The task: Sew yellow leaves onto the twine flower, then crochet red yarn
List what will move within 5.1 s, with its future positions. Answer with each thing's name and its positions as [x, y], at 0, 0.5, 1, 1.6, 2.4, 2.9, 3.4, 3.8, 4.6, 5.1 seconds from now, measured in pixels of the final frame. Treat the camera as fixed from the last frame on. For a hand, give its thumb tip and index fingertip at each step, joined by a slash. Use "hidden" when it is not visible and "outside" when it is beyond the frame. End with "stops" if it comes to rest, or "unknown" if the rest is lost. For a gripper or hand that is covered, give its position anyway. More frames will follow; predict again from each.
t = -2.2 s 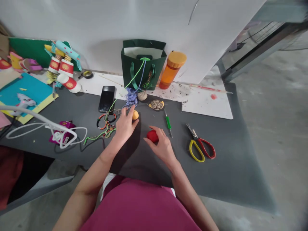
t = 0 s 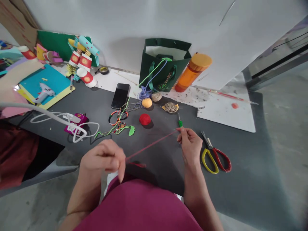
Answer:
blue crocheted strip: [145, 94] [145, 94] [145, 94] [145, 94] [145, 94] [145, 94] [145, 94] [145, 94] [142, 92] [161, 51]
light green yarn strand: [147, 77] [147, 77] [149, 78] [152, 82] [151, 75] [151, 72] [153, 71] [149, 69] [147, 61] [147, 61]
left hand: [127, 164]/[124, 178] [148, 150]/[147, 157] [139, 102]/[139, 104] [146, 106]/[148, 113] [140, 100]/[142, 97] [146, 110]/[148, 112] [139, 105]/[141, 111] [139, 102]/[136, 116] [132, 113]/[129, 122] [133, 113]/[129, 121]
right hand: [181, 126]/[176, 130] [154, 148]/[146, 146] [154, 131]/[148, 129] [169, 93]/[162, 102] [153, 68]/[154, 73] [164, 61]/[160, 69] [176, 63]/[167, 69] [142, 100]/[145, 104] [144, 93]/[142, 93] [165, 45]/[164, 42]

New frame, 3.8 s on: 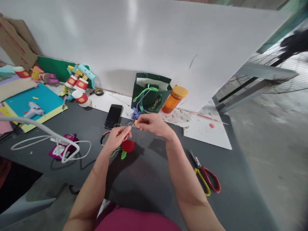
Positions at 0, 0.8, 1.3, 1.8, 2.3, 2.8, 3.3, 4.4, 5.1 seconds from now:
red yarn ball: [128, 146] [128, 146] [128, 146] [128, 146] [128, 146] [128, 146] [128, 146] [128, 146] [136, 130]
yellow yarn ball: [136, 123] [136, 123] [136, 123] [136, 123] [136, 123] [137, 137] [141, 122] stops
blue crocheted strip: [136, 114] [135, 113] [149, 83] [145, 88] [143, 91] [168, 77] [181, 68] [163, 89] [163, 91]
light green yarn strand: [141, 98] [139, 90] stops
left hand: [133, 126]/[130, 138] [125, 133]/[122, 142] [126, 134]/[122, 142] [127, 134]/[123, 142] [127, 134]/[124, 141] [139, 137]/[138, 127] [137, 128]/[137, 120] [130, 127]/[129, 130] [136, 134]/[134, 126]
right hand: [135, 124]/[138, 127] [136, 114]/[135, 115] [153, 81]/[152, 78] [146, 89]/[143, 81] [147, 88]/[145, 89] [179, 73]/[171, 74] [194, 74]/[181, 64] [156, 90]/[154, 94] [162, 102]/[160, 100]

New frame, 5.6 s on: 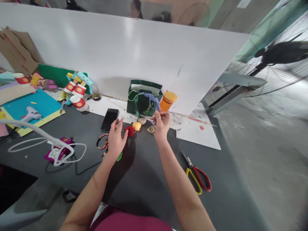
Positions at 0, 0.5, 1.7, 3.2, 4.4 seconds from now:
blue crocheted strip: [153, 99] [151, 97] [154, 152] [165, 167] [143, 153]
left hand: [126, 130]/[124, 118] [127, 132]/[130, 125] [149, 149]/[151, 151] [137, 137]/[136, 138] [133, 130]/[133, 131]
right hand: [155, 111]/[156, 112] [154, 99]/[156, 97] [160, 148]/[160, 150] [168, 150]/[165, 139] [147, 160]/[142, 156]

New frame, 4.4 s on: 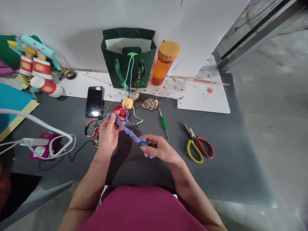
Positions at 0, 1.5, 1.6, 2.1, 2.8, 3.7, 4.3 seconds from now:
blue crocheted strip: [135, 137] [162, 126] [162, 125] [167, 125] [169, 133] [139, 144] [142, 146]
left hand: [118, 113]/[120, 113] [141, 130]/[139, 139] [134, 125]/[131, 138] [110, 112]/[103, 126] [136, 125]/[138, 127] [145, 129]/[148, 136] [146, 134]/[150, 130]
right hand: [140, 146]/[136, 139] [178, 124]/[175, 125] [180, 121]/[179, 123] [182, 121]/[182, 121] [178, 136]/[175, 135] [138, 140]/[145, 136] [147, 132]/[148, 134]

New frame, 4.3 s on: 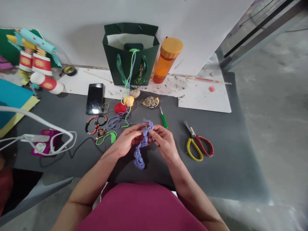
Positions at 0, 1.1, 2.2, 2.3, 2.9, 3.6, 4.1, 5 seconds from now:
blue crocheted strip: [142, 144] [152, 143] [141, 128] [142, 126] [147, 144] [146, 145] [145, 149] [152, 148]
green crochet hook: [164, 121] [164, 121] [164, 121] [164, 121] [163, 120] [187, 123] [160, 137] [161, 135]
left hand: [147, 132]/[151, 127] [147, 132]/[147, 127] [133, 123]/[131, 126] [134, 122]/[131, 126] [149, 132]/[144, 136] [150, 131]/[145, 135] [151, 132]/[147, 138] [123, 123]/[124, 121]
right hand: [148, 130]/[149, 131] [150, 129]/[151, 132] [153, 139]/[155, 145] [159, 132]/[158, 135] [162, 123]/[165, 126] [176, 121]/[172, 123] [147, 132]/[149, 133] [151, 130]/[151, 133]

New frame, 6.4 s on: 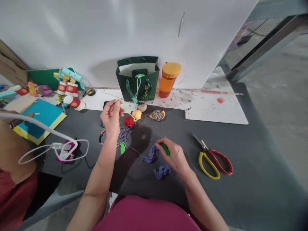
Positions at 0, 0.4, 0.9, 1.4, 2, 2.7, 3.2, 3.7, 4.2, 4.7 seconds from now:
red yarn ball: [129, 121] [129, 121] [129, 121] [129, 121] [128, 121] [143, 125] stops
blue crocheted strip: [158, 162] [160, 157] [155, 160] [154, 159] [151, 158] [149, 158] [147, 158] [145, 159] [153, 157] [153, 157]
green crochet hook: [166, 149] [171, 148] [167, 148] [166, 148] [166, 149] [164, 148] [164, 149] [165, 151] [172, 147] [180, 142]
green crocheted leaf: [123, 148] [123, 148] [123, 148] [123, 148] [123, 148] [123, 150] [123, 151] [131, 148] [156, 139] [166, 132]
light green yarn strand: [135, 103] [141, 104] [139, 84] stops
left hand: [119, 101]/[119, 102] [141, 118]/[139, 122] [132, 69]/[133, 65] [127, 66]/[133, 57] [130, 123]/[130, 117] [138, 127]/[136, 117] [127, 143]/[128, 144] [130, 146]/[130, 148] [147, 138]/[149, 141] [143, 137]/[142, 141]
right hand: [156, 143]/[156, 147] [161, 138]/[158, 139] [158, 140]/[156, 142] [157, 140]/[155, 142] [156, 141]/[154, 142] [156, 141]/[153, 140] [153, 144]/[152, 143] [153, 143]/[151, 143] [158, 138]/[158, 142] [168, 133]/[167, 134]

